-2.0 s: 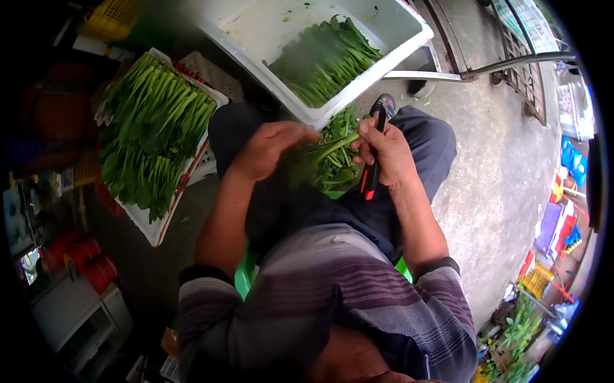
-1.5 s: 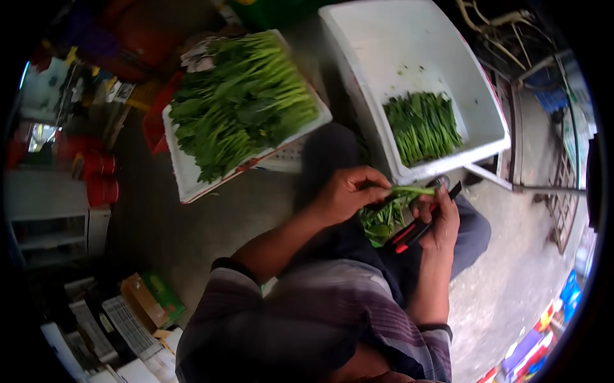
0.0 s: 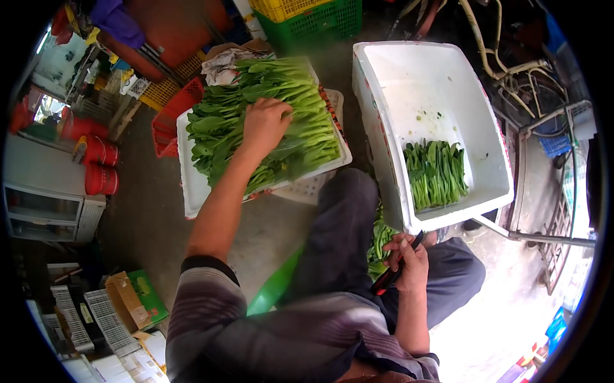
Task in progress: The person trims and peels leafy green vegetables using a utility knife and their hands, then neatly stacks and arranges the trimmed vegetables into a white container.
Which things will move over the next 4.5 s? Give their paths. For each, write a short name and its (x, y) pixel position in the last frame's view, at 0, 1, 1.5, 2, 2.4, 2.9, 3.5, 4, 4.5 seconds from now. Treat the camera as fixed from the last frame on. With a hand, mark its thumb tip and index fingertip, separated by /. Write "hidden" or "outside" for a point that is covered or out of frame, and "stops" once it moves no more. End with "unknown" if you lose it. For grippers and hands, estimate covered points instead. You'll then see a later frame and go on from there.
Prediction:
black and red utility knife: (395, 268) (375, 188) (407, 231) (426, 256) (433, 255) (440, 254) (433, 264) (452, 258) (471, 250)
single leafy green stalk: (278, 117) (358, 149) (401, 187) (419, 213) (421, 215) (414, 214) (423, 224) (437, 234) (506, 205)
left hand: (287, 116)/(285, 109) (354, 157)/(350, 148) (394, 191)/(392, 184) (413, 216)/(412, 211) (421, 214)/(419, 210) (418, 211)/(421, 206) (426, 221)/(429, 217) (434, 217)/(441, 226) (409, 181)/(390, 164)
right hand: (404, 239)/(396, 238) (378, 149)/(372, 152) (416, 195)/(406, 197) (426, 232)/(420, 234) (405, 271)/(407, 258) (468, 225)/(464, 223) (453, 234)/(451, 229) (443, 259)/(451, 248) (496, 231)/(490, 231)

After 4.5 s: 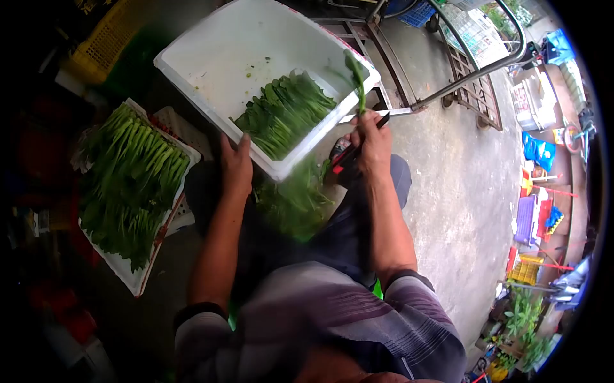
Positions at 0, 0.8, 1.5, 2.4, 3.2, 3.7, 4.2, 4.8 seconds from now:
black and red utility knife: (353, 148) (258, 190) (272, 201) (371, 193) (384, 169) (384, 168) (384, 169) (384, 174)
single leafy green stalk: (358, 84) (199, 175) (129, 167) hidden hidden hidden hidden hidden
bunch of leafy greens: hidden hidden hidden (301, 85) (309, 98) (309, 98) (310, 95) (296, 48)
left hand: (244, 137)/(225, 134) (194, 189)/(187, 176) (135, 165)/(127, 161) (293, 99)/(292, 88) (312, 112)/(315, 107) (309, 110)/(314, 106) (311, 104)/(316, 96) (295, 29)/(301, 28)
right hand: (365, 114)/(360, 118) (224, 163)/(223, 155) (248, 185)/(244, 173) (378, 162)/(360, 162) (402, 164)/(378, 156) (401, 164)/(377, 156) (400, 165)/(377, 157) (400, 163)/(375, 152)

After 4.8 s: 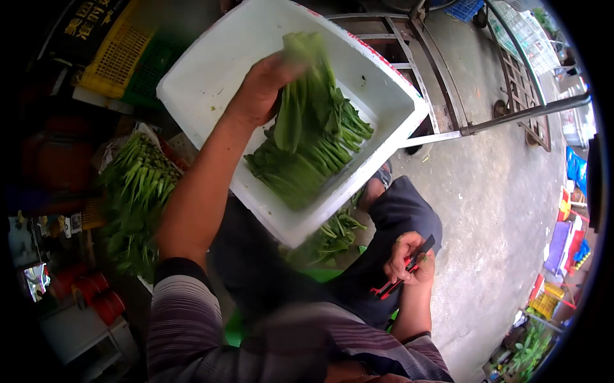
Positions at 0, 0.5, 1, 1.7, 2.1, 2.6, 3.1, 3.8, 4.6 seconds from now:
black and red utility knife: (405, 268) (393, 276) (378, 263) (377, 267) (377, 277) (374, 266) (379, 280) (361, 270) (380, 266)
bunch of leafy greens: (307, 91) (315, 245) (326, 262) (328, 266) (325, 267) (323, 268) (280, 242) (300, 265) (285, 264)
left hand: (300, 64)/(314, 56) (303, 214)/(323, 191) (321, 245)/(339, 227) (316, 247)/(334, 223) (316, 247)/(333, 222) (310, 246)/(325, 220) (247, 210)/(263, 189) (288, 238)/(301, 211) (258, 230)/(275, 207)
right hand: (428, 257)/(402, 238) (392, 253)/(387, 237) (357, 241)/(357, 237) (357, 249)/(360, 242) (350, 252)/(350, 239) (353, 248)/(351, 230) (372, 262)/(375, 254) (336, 253)/(336, 234) (370, 234)/(370, 240)

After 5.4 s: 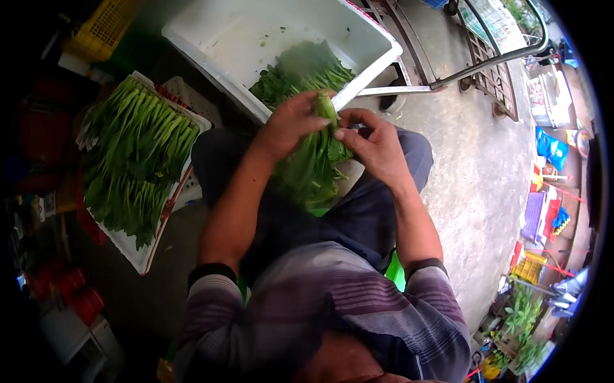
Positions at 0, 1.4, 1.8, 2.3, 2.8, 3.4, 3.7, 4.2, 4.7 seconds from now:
black and red utility knife: hidden (353, 136) (369, 178) (345, 186) (360, 194) (356, 166) (350, 169) (347, 174) (347, 167)
bunch of leafy greens: (315, 151) (284, 141) (281, 139) (314, 147) (314, 160) (323, 168) (321, 174) (322, 179) (325, 184)
left hand: (325, 123)/(333, 95) (282, 93)/(308, 85) (276, 97)/(305, 82) (314, 107)/(334, 99) (333, 121)/(342, 120) (333, 162)/(341, 157) (332, 170)/(340, 164) (330, 172)/(336, 172) (331, 177)/(334, 184)
right hand: (340, 133)/(342, 121) (361, 129)/(362, 126) (350, 150)/(345, 149) (322, 167)/(319, 153) (339, 173)/(337, 171) (362, 177)/(354, 148) (351, 179)/(345, 156) (348, 185)/(338, 165) (353, 180)/(343, 161)

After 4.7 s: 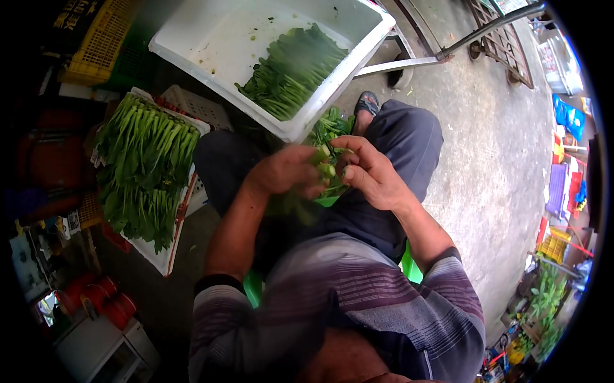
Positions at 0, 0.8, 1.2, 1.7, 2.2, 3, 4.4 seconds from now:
black and red utility knife: (338, 157) (339, 170) (355, 153) (360, 158) (365, 163) (347, 165) (356, 142)
bunch of leafy greens: (315, 178) (317, 184) (322, 177) (322, 171) (181, 147) (136, 155) hidden
small bunch of leafy greens: hidden hidden hidden hidden hidden (293, 50) (329, 52)
left hand: (317, 171)/(326, 176) (319, 180)/(318, 197) (334, 168)/(336, 173) (337, 174)/(324, 166) (199, 147)/(194, 136) (144, 148)/(132, 139) (332, 56)/(335, 51)
right hand: (344, 171)/(333, 151) (339, 180)/(324, 159) (353, 157)/(342, 143) (347, 157)/(348, 151) (351, 138)/(351, 139) (331, 139)/(331, 140) (343, 133)/(338, 129)

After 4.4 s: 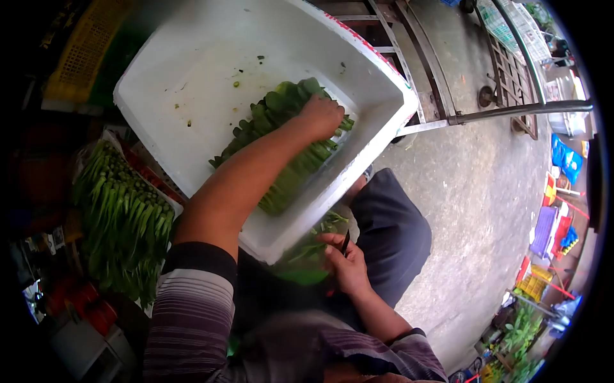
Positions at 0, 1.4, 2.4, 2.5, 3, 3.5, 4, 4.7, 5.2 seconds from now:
black and red utility knife: (340, 259) (382, 326) (383, 290) (387, 292) (360, 299) (356, 314) (350, 297) (360, 322) (351, 309)
small bunch of leafy greens: (326, 117) (317, 300) (304, 299) (305, 298) hidden hidden hidden hidden hidden
broad-leafed green stalk: hidden (348, 309) (358, 303) (363, 306) (336, 300) (324, 294) (330, 296) (317, 313) (287, 302)
left hand: (330, 124)/(334, 117) (340, 280)/(351, 259) (319, 287)/(326, 265) (316, 278)/(314, 252) (334, 288)/(334, 280) (329, 285)/(323, 274) (328, 297)/(324, 296) (324, 306)/(330, 300) (309, 283)/(320, 283)
right hand: (327, 248)/(323, 237) (360, 321)/(371, 312) (364, 292)/(357, 287) (365, 294)/(358, 288) (349, 288)/(342, 284) (354, 299)/(350, 284) (347, 307)/(353, 286) (348, 310)/(345, 283) (325, 295)/(325, 293)

